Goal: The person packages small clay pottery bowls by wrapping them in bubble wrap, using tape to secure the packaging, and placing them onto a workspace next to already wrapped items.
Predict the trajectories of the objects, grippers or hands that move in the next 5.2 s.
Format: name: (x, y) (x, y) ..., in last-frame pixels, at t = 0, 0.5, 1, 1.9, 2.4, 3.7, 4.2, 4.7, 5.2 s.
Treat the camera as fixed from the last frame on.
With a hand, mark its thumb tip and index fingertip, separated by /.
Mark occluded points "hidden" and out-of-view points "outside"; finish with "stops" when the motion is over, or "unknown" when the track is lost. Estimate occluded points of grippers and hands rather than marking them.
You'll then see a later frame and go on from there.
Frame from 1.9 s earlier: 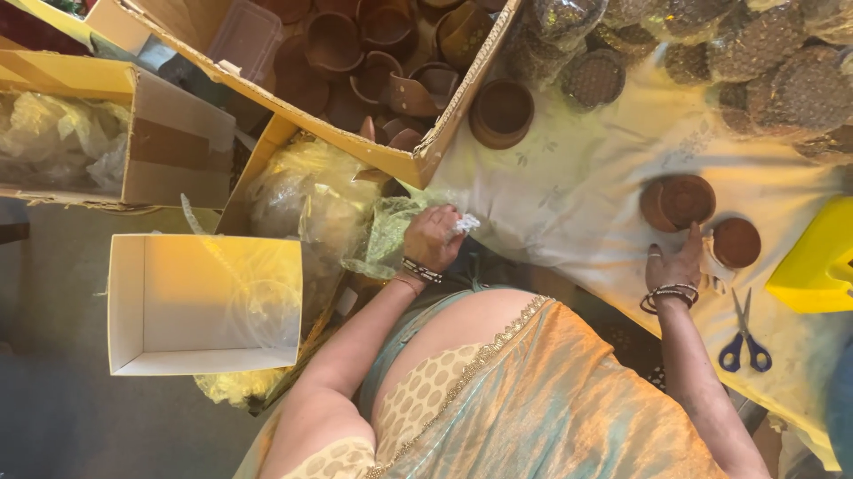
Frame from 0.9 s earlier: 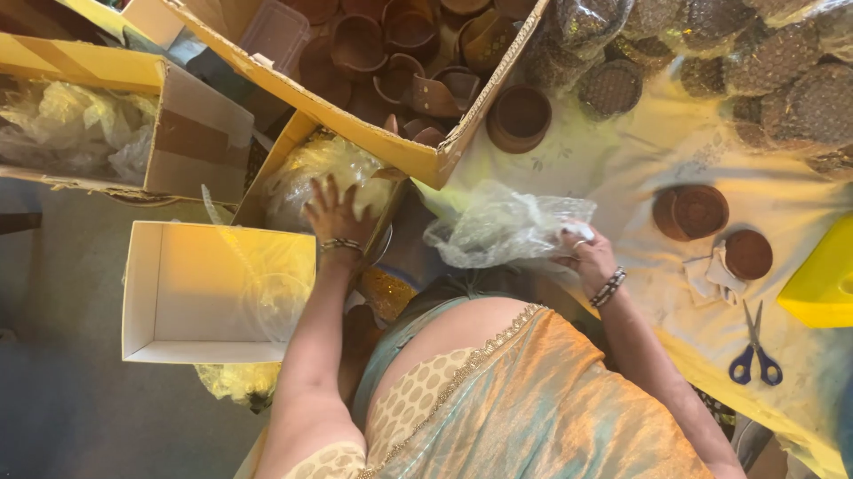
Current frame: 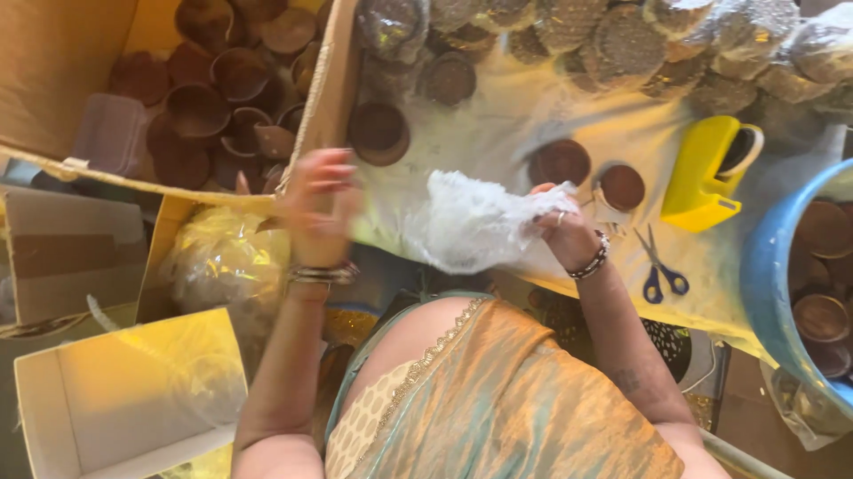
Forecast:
clear bubble wrap sheet: (482, 220) (534, 233) (624, 227) (588, 162) (568, 188) (526, 165) (442, 100) (431, 210) (426, 211)
small round brown clay dish: (621, 188) (621, 188) (621, 188) (621, 188) hidden hidden (611, 191) (615, 165) (465, 139)
left hand: (350, 183)/(341, 154) (508, 195)/(503, 186) (577, 173)/(580, 168) (551, 147)/(552, 128) (500, 114)/(513, 117) (514, 65)/(521, 71) (455, 74)/(462, 73) (506, 240)/(500, 239) (506, 234)/(507, 233)
right hand: (539, 216)/(536, 192) (606, 220)/(604, 209) (713, 221)/(658, 181) (663, 214)/(655, 210) (717, 178)/(703, 189) (627, 177)/(630, 175) (594, 211)/(617, 167) (621, 161)/(630, 145) (536, 138)/(537, 118)

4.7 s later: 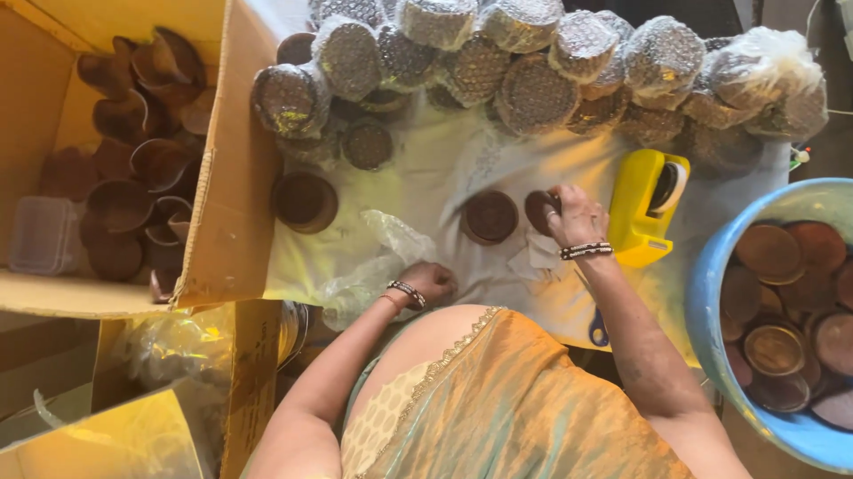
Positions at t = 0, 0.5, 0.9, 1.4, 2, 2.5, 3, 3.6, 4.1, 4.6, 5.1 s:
clear bubble wrap sheet: (377, 266) (373, 268) (375, 268) (378, 270) (372, 277) (379, 272) (372, 271) (403, 254) (480, 261) (491, 253) (482, 261)
stack of shallow brown clay bowls: (489, 217) (489, 217) (491, 216) (537, 206) stops
small round brown clay dish: (542, 210) (397, 199) (397, 199) (397, 199) (393, 208) (425, 221) (303, 204) stops
left hand: (453, 289)/(449, 287) (452, 283)/(455, 281) (451, 282)/(454, 280) (451, 279)/(452, 278) (448, 283)/(451, 281) (453, 284)/(454, 279) (453, 281)/(454, 281) (472, 272)/(472, 273) (509, 247)/(496, 231) (448, 209)/(448, 209) (483, 216)/(489, 211)
right hand: (545, 208)/(552, 192) (458, 197)/(458, 176) (477, 234)/(481, 199) (477, 221)/(467, 192) (388, 221)/(373, 205) (423, 214)/(421, 200) (379, 213)/(379, 202) (467, 268)/(464, 234) (521, 237)/(517, 233) (548, 242)/(549, 242) (521, 244)/(515, 242)

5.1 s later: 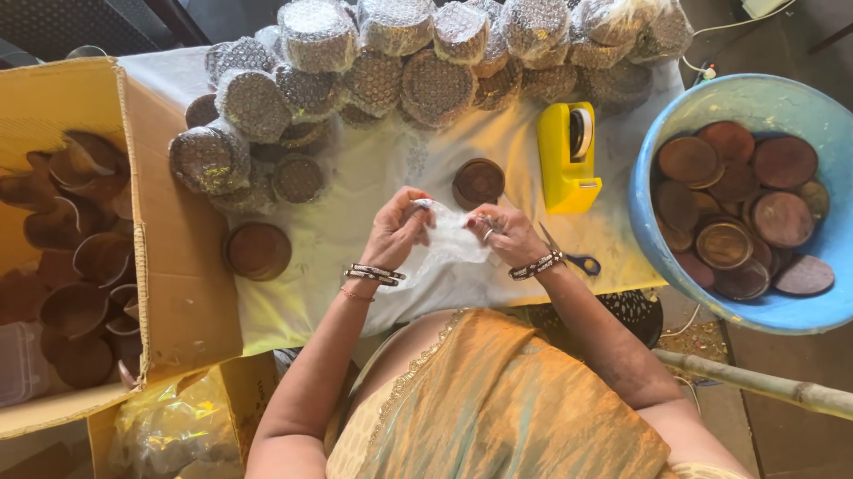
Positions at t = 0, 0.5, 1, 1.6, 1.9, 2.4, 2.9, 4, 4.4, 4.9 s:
clear bubble wrap sheet: (440, 253) (438, 255) (444, 266) (449, 265) (452, 266) (436, 246) (410, 241) (345, 286) stops
stack of shallow brown clay bowls: (478, 184) (478, 184) (478, 184) (478, 184) (478, 184) (478, 184) (478, 184) (484, 181) (504, 163) (504, 163)
white paper scraps: hidden hidden hidden hidden hidden hidden hidden hidden (479, 241) (551, 232)
left hand: (426, 211)/(430, 204) (410, 202)/(411, 203) (446, 232)/(439, 215) (453, 225)/(444, 223) (450, 224)/(437, 226) (412, 183)/(405, 182) (331, 169)/(330, 176) (365, 225)/(357, 214) (375, 225)/(369, 213) (391, 223)/(384, 213)
right hand: (471, 225)/(466, 225) (481, 225)/(478, 228) (472, 220)/(469, 214) (478, 220)/(475, 214) (479, 217)/(481, 214) (482, 229)/(481, 217) (507, 203)/(507, 199) (474, 207)/(455, 187) (465, 227)/(459, 193) (549, 251)/(539, 234)

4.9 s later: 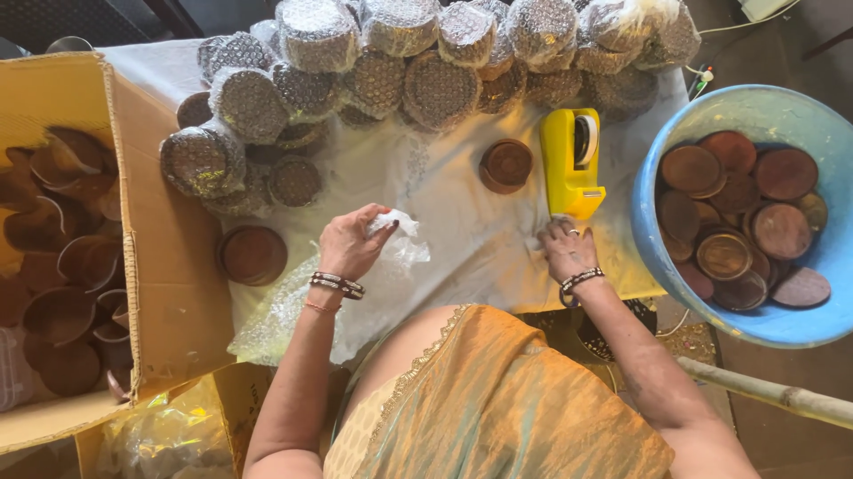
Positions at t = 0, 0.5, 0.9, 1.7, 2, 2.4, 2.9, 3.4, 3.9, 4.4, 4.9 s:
clear bubble wrap sheet: (344, 286) (378, 274) (402, 256) (408, 222) (436, 223) (438, 232) (433, 235) (435, 225) (435, 216) (417, 218) (409, 231)
stack of shallow brown clay bowls: (505, 166) (505, 166) (505, 166) (505, 166) (505, 166) (505, 166) (505, 166) (505, 166) (500, 152) (490, 181) (473, 233)
left hand: (395, 223)/(387, 212) (418, 206)/(417, 206) (385, 188)/(386, 189) (449, 259)/(466, 231) (419, 256)/(434, 253) (455, 293)/(453, 291) (414, 293)/(413, 280) (456, 282)/(447, 234) (452, 279)/(446, 232) (450, 281)/(445, 234) (440, 293)/(427, 290)
right hand: (552, 253)/(542, 235) (447, 249)/(440, 242) (479, 223)/(474, 216) (496, 209)/(495, 201) (532, 222)/(545, 208) (462, 251)/(453, 230) (464, 294)/(463, 231) (463, 280)/(468, 233) (504, 147)/(515, 117) (488, 182)/(506, 147) (472, 231)/(496, 213)

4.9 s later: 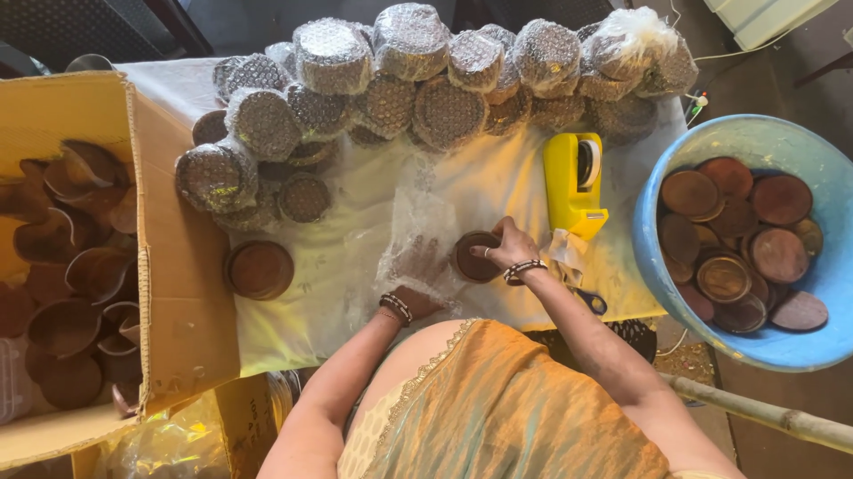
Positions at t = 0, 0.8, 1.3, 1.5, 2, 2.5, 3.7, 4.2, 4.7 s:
clear bubble wrap sheet: (413, 250) (385, 245) (427, 260) (427, 260) (431, 262) (425, 266) (422, 269) (432, 250) (480, 252)
stack of shallow brown clay bowls: (477, 255) (522, 254) (478, 255) (469, 244) (517, 219) (453, 227) (449, 264) stops
left hand: (443, 312)/(430, 308) (426, 239)/(396, 203) (470, 279)/(487, 245) (470, 298)/(483, 280) (445, 293)/(464, 282) (466, 293)/(476, 289) (371, 287)/(348, 278) (442, 243)/(445, 239) (459, 238)/(463, 240)
right hand: (475, 252)/(499, 233) (527, 242)/(531, 237) (487, 251)/(494, 224) (469, 235)/(475, 224) (516, 216)/(548, 208) (452, 232)/(471, 203) (451, 294)/(441, 262) (452, 289)/(447, 255) (508, 287)/(512, 275)

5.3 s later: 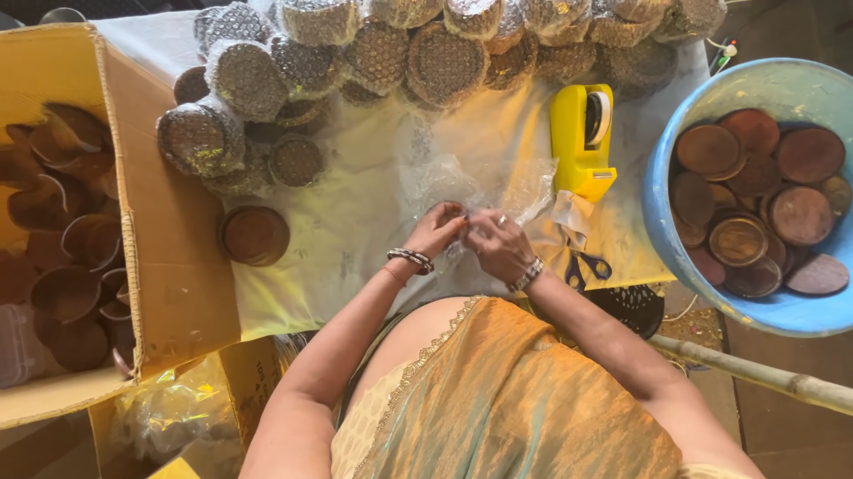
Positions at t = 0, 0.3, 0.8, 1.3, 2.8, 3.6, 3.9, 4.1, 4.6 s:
clear bubble wrap sheet: (473, 206) (447, 205) (441, 204) (438, 199) (431, 203) (439, 215) (442, 217) (439, 218) (444, 226)
left hand: (461, 219)/(462, 209) (443, 229)/(439, 212) (445, 251)/(438, 246) (442, 235)/(443, 214) (400, 187)/(388, 183) (446, 242)/(444, 237) (447, 246)/(445, 244) (446, 245)/(444, 244) (439, 244)/(438, 230)
right hand: (470, 238)/(471, 237) (461, 220)/(458, 212) (463, 214)/(455, 212) (456, 219)/(448, 206) (449, 244)/(455, 227) (463, 242)/(461, 233) (474, 177)/(475, 168) (451, 205)/(451, 200) (457, 246)/(448, 234)

